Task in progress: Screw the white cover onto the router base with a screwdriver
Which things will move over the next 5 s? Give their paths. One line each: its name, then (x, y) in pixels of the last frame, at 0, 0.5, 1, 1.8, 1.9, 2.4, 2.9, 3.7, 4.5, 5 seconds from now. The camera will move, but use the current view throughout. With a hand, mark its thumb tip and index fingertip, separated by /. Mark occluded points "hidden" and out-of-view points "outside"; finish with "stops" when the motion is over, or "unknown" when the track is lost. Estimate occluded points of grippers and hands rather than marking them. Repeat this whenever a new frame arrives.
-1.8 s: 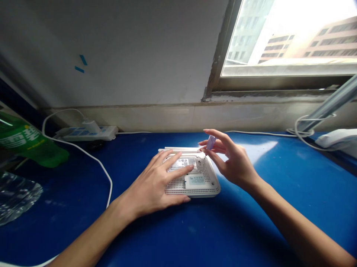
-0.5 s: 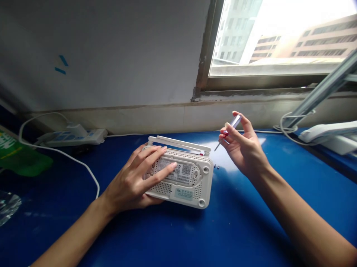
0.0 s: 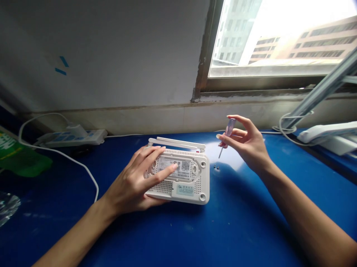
white router: (177, 174) (177, 171) (171, 173) (178, 171) (178, 171) (175, 166) stops
screwdriver with clear purple handle: (226, 136) (221, 148) (221, 141) (200, 158) (200, 159) (193, 166) (197, 160) (196, 163) (200, 161) (200, 163)
small dark screw: (215, 168) (215, 168) (207, 168) (192, 187) (192, 187) hidden hidden hidden hidden hidden
left hand: (165, 191)/(176, 167) (176, 196)/(172, 161) (163, 169)/(166, 162) (178, 202)/(175, 173) (178, 202)/(174, 172) (180, 192)/(174, 169) (180, 193)/(177, 162) (179, 192)/(177, 162) (177, 193)/(177, 162) (177, 193)/(177, 162)
right hand: (219, 138)/(227, 118) (215, 153)/(218, 133) (212, 142)/(223, 121) (193, 165)/(199, 137) (192, 168)/(198, 138) (186, 173)/(184, 153) (192, 164)/(192, 148) (199, 156)/(188, 144) (194, 160)/(190, 150) (195, 158)/(190, 150)

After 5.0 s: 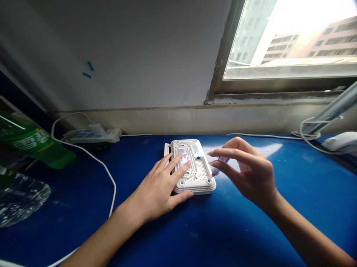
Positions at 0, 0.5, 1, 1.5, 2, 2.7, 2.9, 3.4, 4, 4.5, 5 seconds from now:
right hand: (213, 161)/(209, 152) (211, 163)/(209, 153) (215, 161)/(211, 148) (220, 161)/(213, 146) (223, 162)/(215, 148) (217, 165)/(211, 153) (218, 166)/(209, 152) (217, 164)/(208, 150) (212, 168)/(208, 158) (214, 167)/(208, 159) (216, 169)/(208, 159)

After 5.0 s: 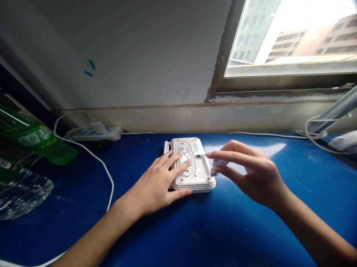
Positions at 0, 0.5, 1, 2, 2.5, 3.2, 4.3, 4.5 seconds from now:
right hand: (215, 166)/(207, 156) (216, 167)/(205, 151) (216, 165)/(204, 148) (216, 169)/(205, 151) (213, 173)/(205, 157) (212, 170)/(208, 158) (216, 171)/(205, 149) (212, 172)/(208, 159)

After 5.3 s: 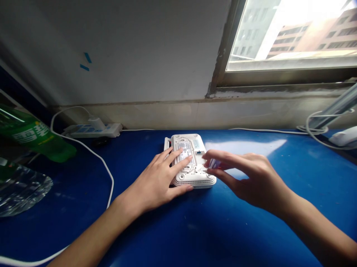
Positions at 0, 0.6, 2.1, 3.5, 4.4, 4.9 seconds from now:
right hand: (212, 169)/(203, 156) (208, 165)/(204, 148) (212, 162)/(207, 145) (214, 165)/(205, 152) stops

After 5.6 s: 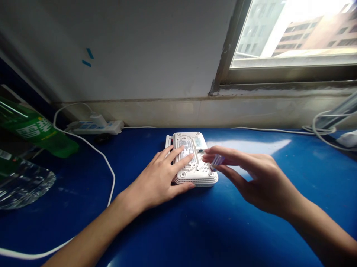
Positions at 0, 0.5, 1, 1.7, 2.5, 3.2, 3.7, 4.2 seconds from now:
screwdriver with clear purple handle: (216, 162) (215, 161) (218, 158) (249, 137) (246, 139) (239, 142) (227, 150) (228, 159)
small dark screw: (232, 163) (232, 163) (232, 163) (232, 163) (234, 165) (220, 165) (219, 166) hidden
right hand: (218, 167)/(206, 151) (214, 166)/(205, 150) (215, 163)/(213, 148) (233, 149)/(255, 113) (236, 146)/(247, 119) (228, 149)/(247, 120) (219, 161)/(227, 131) (230, 163)/(228, 145)

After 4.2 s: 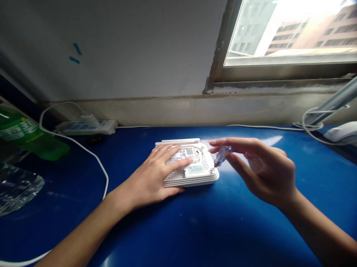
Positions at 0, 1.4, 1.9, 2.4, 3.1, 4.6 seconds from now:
right hand: (223, 160)/(220, 143) (222, 156)/(215, 141) (222, 155)/(214, 139) (220, 157)/(215, 141) (223, 154)/(214, 137) (215, 159)/(213, 144)

